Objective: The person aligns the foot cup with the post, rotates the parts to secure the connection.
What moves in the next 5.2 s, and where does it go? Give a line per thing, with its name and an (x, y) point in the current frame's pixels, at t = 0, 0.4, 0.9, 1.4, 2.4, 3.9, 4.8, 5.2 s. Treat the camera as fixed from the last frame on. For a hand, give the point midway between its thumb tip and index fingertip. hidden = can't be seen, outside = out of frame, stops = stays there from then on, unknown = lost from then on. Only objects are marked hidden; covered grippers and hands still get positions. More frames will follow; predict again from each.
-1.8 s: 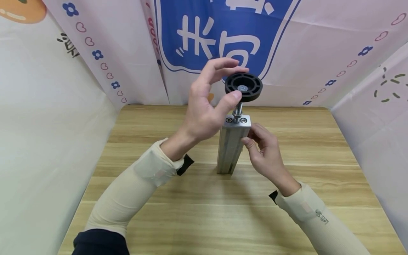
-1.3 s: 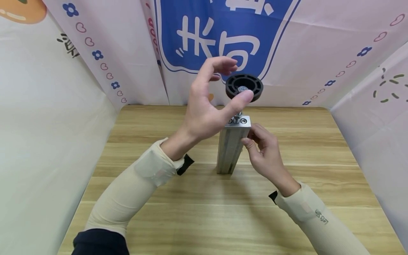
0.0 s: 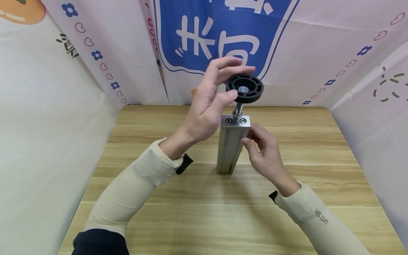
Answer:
left hand: (231, 77) (233, 77) (236, 81) (232, 80) (238, 84) (234, 80) (236, 84) (233, 80)

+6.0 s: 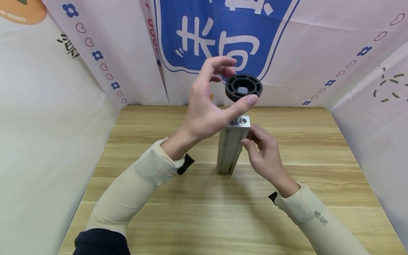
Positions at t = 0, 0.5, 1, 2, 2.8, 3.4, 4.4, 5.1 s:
left hand: (238, 82) (235, 81) (229, 80) (239, 84) (231, 82) (237, 83) stops

